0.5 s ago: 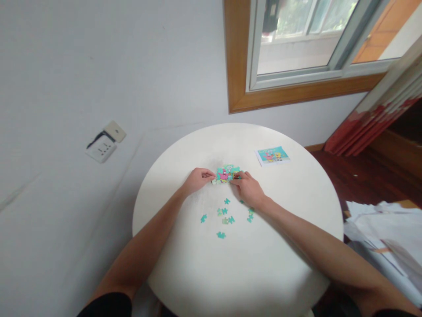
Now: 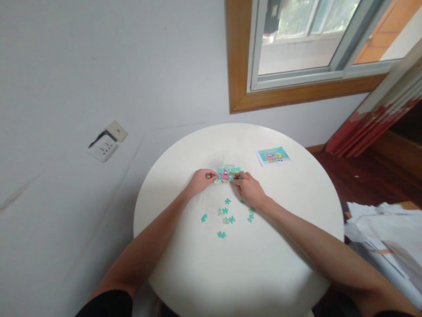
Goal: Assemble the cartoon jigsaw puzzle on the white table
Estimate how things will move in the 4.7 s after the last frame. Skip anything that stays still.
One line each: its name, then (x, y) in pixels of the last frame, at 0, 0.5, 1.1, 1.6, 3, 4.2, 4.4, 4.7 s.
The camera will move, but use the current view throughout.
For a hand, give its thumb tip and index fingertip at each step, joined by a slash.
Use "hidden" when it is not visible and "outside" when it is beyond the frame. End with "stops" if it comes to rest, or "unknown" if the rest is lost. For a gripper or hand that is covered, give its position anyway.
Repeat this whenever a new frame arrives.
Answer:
pale green jigsaw piece: (254, 206) (254, 206) (254, 206) (252, 201) (245, 177) (243, 181) stops
right hand: (237, 184)/(230, 185) (249, 172)/(239, 170) (261, 174)/(256, 175) (257, 202)/(254, 204) (247, 179)/(245, 180) (251, 186)/(247, 188) (247, 191)/(244, 194) (225, 226)/(229, 220)

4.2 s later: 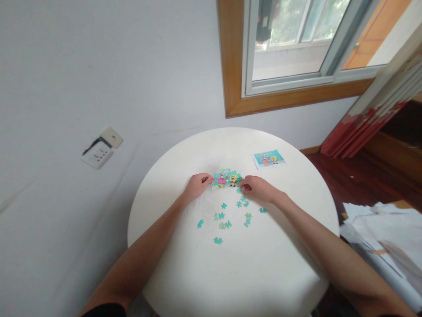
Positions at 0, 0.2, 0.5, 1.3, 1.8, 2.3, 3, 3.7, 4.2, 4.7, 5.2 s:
yellow-green jigsaw piece: (222, 225) (222, 225) hidden hidden hidden hidden (217, 221) (243, 179) (242, 180) (243, 182) (242, 183)
right hand: (248, 190)/(243, 192) (243, 195)/(241, 198) (222, 232)/(226, 225) (223, 230)/(217, 228) (221, 226)/(216, 223) (220, 226)/(212, 222) (221, 224)/(218, 229) (246, 180)/(242, 183) (245, 182)/(242, 181) (244, 182)/(242, 182) (266, 207)/(261, 205)

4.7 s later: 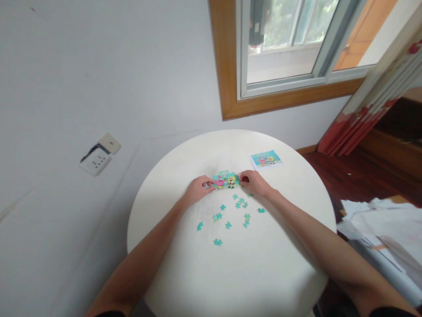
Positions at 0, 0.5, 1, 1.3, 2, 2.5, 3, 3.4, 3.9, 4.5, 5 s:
turquoise jigsaw piece: (261, 210) (261, 210) (253, 196) (257, 188) (253, 181) (249, 180) (246, 180) (247, 180) (245, 180) (243, 183) (246, 181)
right hand: (242, 183)/(241, 183) (264, 207)/(260, 205) (259, 198)/(255, 200) (264, 190)/(259, 190) (259, 183)/(254, 182) (251, 183)/(250, 181) (248, 184)/(246, 182) (251, 182)/(247, 183) (246, 180)/(244, 182) (244, 184)/(242, 187) (248, 181)/(245, 183)

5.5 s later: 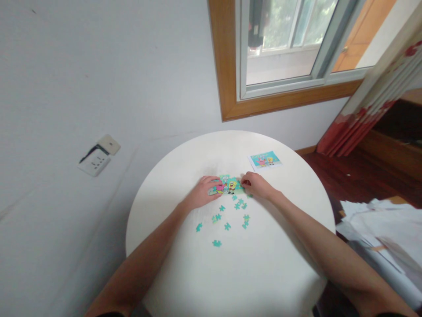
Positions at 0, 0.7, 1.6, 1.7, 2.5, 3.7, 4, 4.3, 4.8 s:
light green patterned jigsaw piece: (214, 219) (214, 219) (214, 219) (214, 219) (212, 215) (226, 188) (232, 175) stops
left hand: (221, 194)/(224, 185) (213, 184)/(215, 178) (209, 183)/(211, 182) (209, 183)/(211, 183) (209, 219)/(213, 216) (226, 191)/(227, 190) (221, 187)/(226, 183) (224, 193)/(229, 187) (224, 194)/(229, 187)
right hand: (244, 185)/(242, 186) (253, 177)/(244, 177) (252, 179)/(245, 180) (252, 179)/(245, 180) (252, 179)/(246, 181) (225, 188)/(227, 191) (233, 175)/(233, 176) stops

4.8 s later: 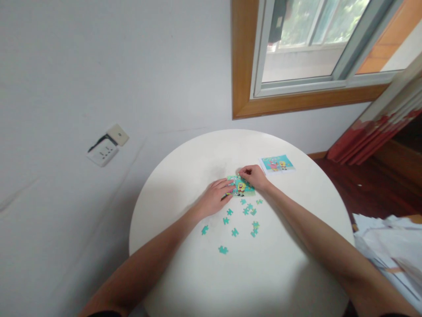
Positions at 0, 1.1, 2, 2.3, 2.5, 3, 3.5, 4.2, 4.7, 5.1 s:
light green patterned jigsaw piece: (238, 173) (238, 174) (239, 174) (239, 173) (239, 173) (239, 173) (239, 174) (238, 174) (240, 170) (223, 177)
left hand: (231, 195)/(237, 188) (231, 195)/(237, 189) (232, 195)/(237, 188) (231, 195)/(237, 188) (232, 195)/(237, 188) (231, 195)/(237, 188) (231, 196)/(236, 189) (232, 195)/(237, 189) (225, 187)/(231, 183) (218, 188)/(230, 187)
right hand: (240, 173)/(239, 175) (241, 175)/(239, 177) (241, 173)/(239, 175) (241, 173)/(240, 175) (242, 173)/(239, 174) (242, 175)/(239, 175) (241, 176)/(239, 175) (242, 175)/(239, 175) (242, 167)/(239, 168) (227, 175)/(225, 177)

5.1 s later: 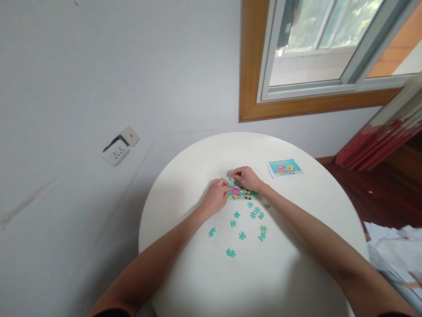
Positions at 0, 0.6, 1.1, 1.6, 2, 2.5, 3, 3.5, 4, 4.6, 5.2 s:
small pale green jigsaw piece: (267, 206) (267, 206) (267, 206) (267, 206) (267, 206) (267, 206) (267, 203) (262, 192) (246, 176) stops
left hand: (226, 190)/(237, 189) (226, 190)/(237, 189) (228, 188)/(235, 181) (228, 186)/(232, 176) (227, 184)/(231, 174) (226, 184)/(228, 175) (225, 184)/(227, 177) (231, 188)/(235, 182) (238, 197)/(243, 188) stops
right hand: (234, 177)/(232, 180) (233, 179)/(231, 180) (245, 171)/(239, 171) (244, 171)/(238, 171) (246, 168)/(240, 168) (254, 169)/(252, 168) (270, 206)/(266, 208) (264, 197)/(263, 199) (246, 175)/(244, 176) (246, 178)/(246, 179) (254, 177)/(246, 177)

